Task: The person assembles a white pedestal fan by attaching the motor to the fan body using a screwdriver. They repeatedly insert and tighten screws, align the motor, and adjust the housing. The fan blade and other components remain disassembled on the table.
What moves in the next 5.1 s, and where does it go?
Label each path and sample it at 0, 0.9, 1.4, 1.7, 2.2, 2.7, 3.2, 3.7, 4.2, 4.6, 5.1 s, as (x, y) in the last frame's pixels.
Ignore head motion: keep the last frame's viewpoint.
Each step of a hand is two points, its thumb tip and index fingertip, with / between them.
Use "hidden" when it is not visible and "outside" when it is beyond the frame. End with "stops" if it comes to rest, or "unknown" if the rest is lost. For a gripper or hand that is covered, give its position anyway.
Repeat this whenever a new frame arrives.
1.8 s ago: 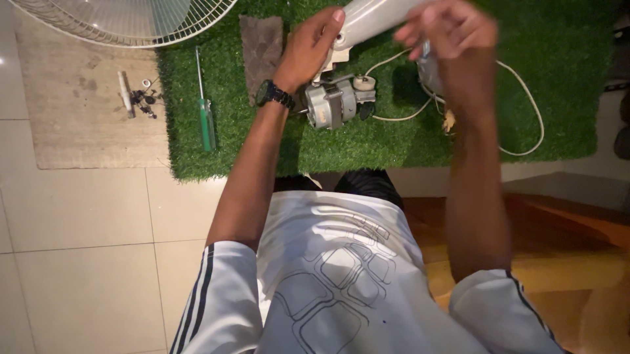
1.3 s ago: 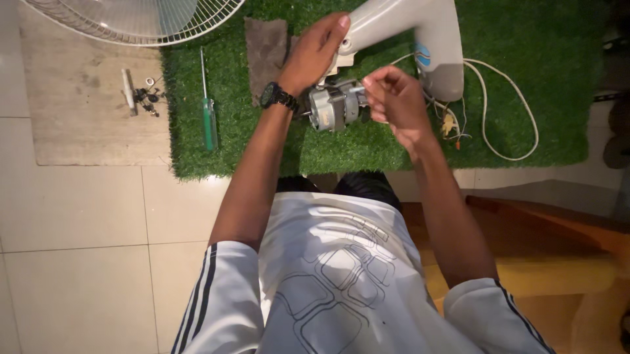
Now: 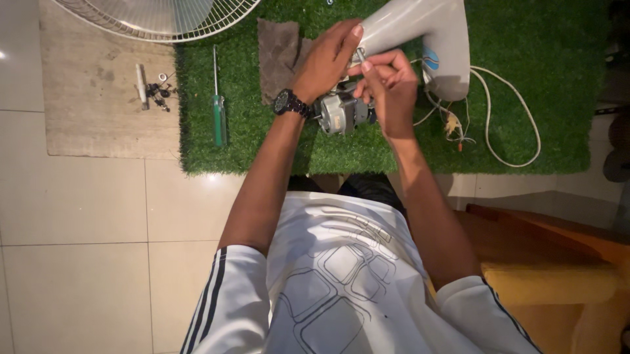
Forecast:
white plastic fan body: (418, 22) (423, 14) (426, 15) (426, 17) (431, 21) (429, 22) (431, 18) (432, 17) (435, 19) (433, 11) (430, 24)
metal fan motor: (341, 112) (343, 110) (343, 112) (342, 114) (343, 117) (346, 118) (349, 120) (350, 119) (349, 121) (351, 120) (347, 125)
silver bolt: (361, 56) (363, 55) (365, 57) (368, 57) (373, 64) (377, 68) (378, 66) (377, 64) (377, 67) (375, 59) (372, 70)
left hand: (356, 31)/(361, 23) (356, 28)/(361, 19) (360, 31)/(361, 21) (363, 35)/(365, 23) (366, 39)/(366, 23) (369, 43)/(366, 24) (371, 46)/(368, 26) (372, 47)/(367, 25) (371, 49)/(368, 26) (368, 48)/(366, 28) (368, 54)/(365, 33)
right hand: (367, 60)/(369, 59) (365, 58)/(367, 53) (365, 64)/(373, 62) (366, 63)/(379, 63) (370, 71)/(382, 68) (380, 69)/(381, 71) (376, 74)/(381, 75) (380, 73)/(381, 75) (382, 73)/(378, 76) (379, 70)/(380, 69) (375, 79)/(379, 78)

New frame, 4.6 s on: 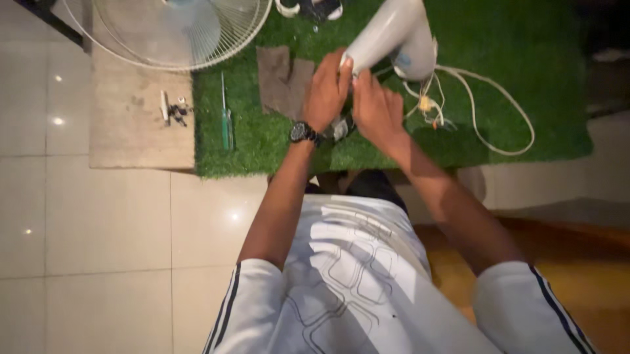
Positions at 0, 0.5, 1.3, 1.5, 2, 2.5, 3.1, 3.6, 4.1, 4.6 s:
white plastic fan body: (392, 33) (392, 44) (395, 40) (393, 39) (396, 41) (390, 50) (392, 51) (393, 50) (390, 43) (388, 43)
metal fan motor: (341, 127) (338, 132) (348, 114) (348, 115) (347, 119) (346, 122) (347, 120) (349, 117) hidden hidden
green-handled screwdriver: (225, 113) (225, 113) (225, 113) (220, 102) (216, 85) (402, 133) (395, 136) (391, 134) (395, 137) (399, 135)
silver bolt: (354, 76) (353, 84) (360, 89) (360, 91) (363, 94) (359, 99) (358, 99) (359, 100) (359, 97) (358, 94)
left hand: (346, 66)/(344, 54) (346, 70)/(344, 58) (351, 72)/(347, 57) (354, 75)/(349, 58) (359, 80)/(352, 60) (354, 84)/(345, 69) stops
right hand: (358, 82)/(361, 85) (356, 91)/(361, 92) (227, 136)/(243, 118) (215, 139)/(224, 101) (233, 112)/(232, 111) (403, 154)/(405, 147) (400, 153)/(402, 146) (401, 152)/(403, 153) (408, 145)/(399, 155) (406, 143)/(397, 154)

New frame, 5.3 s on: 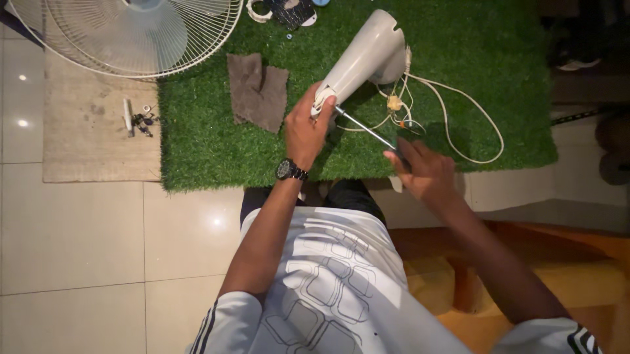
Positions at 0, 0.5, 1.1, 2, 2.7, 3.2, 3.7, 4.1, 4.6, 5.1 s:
metal fan motor: (331, 136) hidden hidden hidden hidden hidden hidden hidden hidden (313, 105)
green-handled screwdriver: (381, 141) (381, 146) (383, 151) (384, 150) (386, 142) (385, 144) (382, 148) (387, 144) (386, 160) (395, 133)
left hand: (331, 98)/(322, 82) (330, 100)/(321, 82) (329, 98)/(318, 83) (333, 102)/(317, 92) (336, 104)/(321, 95) (336, 105)/(321, 97) (337, 106)/(321, 96) (338, 107)/(322, 98) (338, 110)/(322, 99) (343, 118)/(324, 105)
right hand: (389, 159)/(398, 147) (389, 159)/(393, 157) (390, 150)/(377, 167) (393, 156)/(388, 164) (389, 160)/(401, 156) (388, 163)/(400, 153) (387, 164)/(399, 168) (389, 162)/(403, 145) (391, 159)/(383, 175) (371, 147)/(378, 146)

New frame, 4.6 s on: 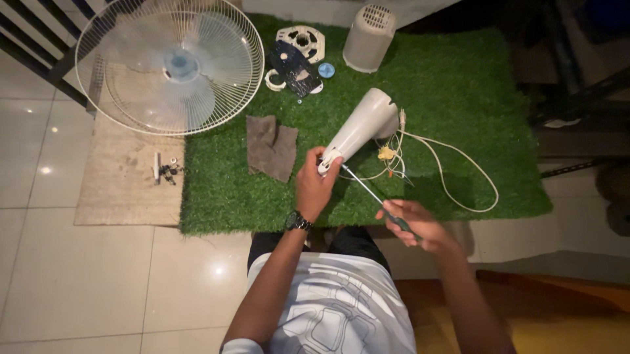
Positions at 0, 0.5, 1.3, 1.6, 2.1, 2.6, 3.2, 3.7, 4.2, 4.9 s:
white plastic fan body: (364, 122) (365, 124) (363, 118) (368, 124) (374, 130) (374, 132) (375, 138) (377, 134) stops
metal fan motor: hidden (316, 156) (294, 156) (301, 165) (309, 170) (309, 170) (317, 156) (320, 158) (324, 161) (316, 163)
green-handled screwdriver: (381, 204) (388, 180) (373, 157) (373, 159) (379, 167) (378, 168) (382, 169) stops
small metal nut: (299, 101) (299, 101) (299, 101) (299, 101) (302, 114) (306, 109) (348, 188) (345, 179) (344, 176) hidden
left hand: (338, 160)/(324, 151) (342, 167)/(326, 156) (340, 175)/(326, 153) (330, 173)/(316, 144) (290, 105)/(286, 100) (298, 97)/(297, 94) (337, 170)/(339, 162) (340, 174)/(342, 167) (340, 173)/(345, 166) (346, 181)/(346, 169)
right hand: (386, 203)/(380, 218) (368, 192)/(374, 191) (348, 162)/(357, 158) (349, 165)/(356, 162) (353, 170)/(363, 170) (351, 172)/(362, 170) (353, 175)/(366, 169) stops

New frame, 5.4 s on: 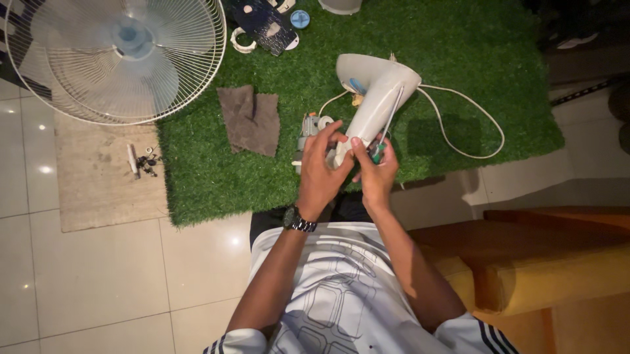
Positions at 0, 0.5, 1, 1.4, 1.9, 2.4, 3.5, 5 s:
white plastic fan body: (380, 95) (377, 92) (334, 72) (324, 61) stops
metal fan motor: (312, 135) (312, 136) (312, 147) (313, 157) (311, 161) stops
green-handled screwdriver: (386, 130) (382, 125) (347, 105) (362, 134) (368, 139) (368, 137) (370, 139) (378, 134)
left hand: (351, 154)/(339, 124) (356, 157)/(343, 135) (320, 134)/(298, 106) (305, 125)/(293, 97) (316, 125)/(303, 99) (315, 125)/(302, 99) (320, 130)/(309, 102) (317, 126)/(293, 101)
right hand: (357, 141)/(368, 134) (357, 138)/(363, 133) (341, 124)/(342, 110) (368, 158)/(371, 136) (375, 154)/(377, 136) (377, 154)/(378, 137) (381, 157)/(388, 148) (408, 149)/(416, 139)

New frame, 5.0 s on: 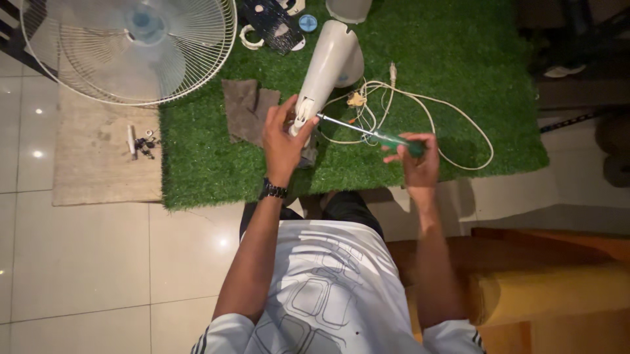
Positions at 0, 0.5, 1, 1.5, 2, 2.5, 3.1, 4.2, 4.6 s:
left hand: (315, 120)/(295, 95) (308, 114)/(289, 97) (307, 115)/(297, 105) (305, 115)/(295, 106) (303, 112)/(295, 102) (303, 115)/(294, 104) (303, 117)/(294, 105) stops
right hand: (398, 148)/(407, 140) (396, 138)/(399, 143) (402, 139)/(400, 144) (401, 138)/(402, 143) (388, 144)/(389, 149) (374, 149)/(380, 133) (366, 144)/(368, 143) (372, 147)/(377, 131) (370, 148)/(379, 129)

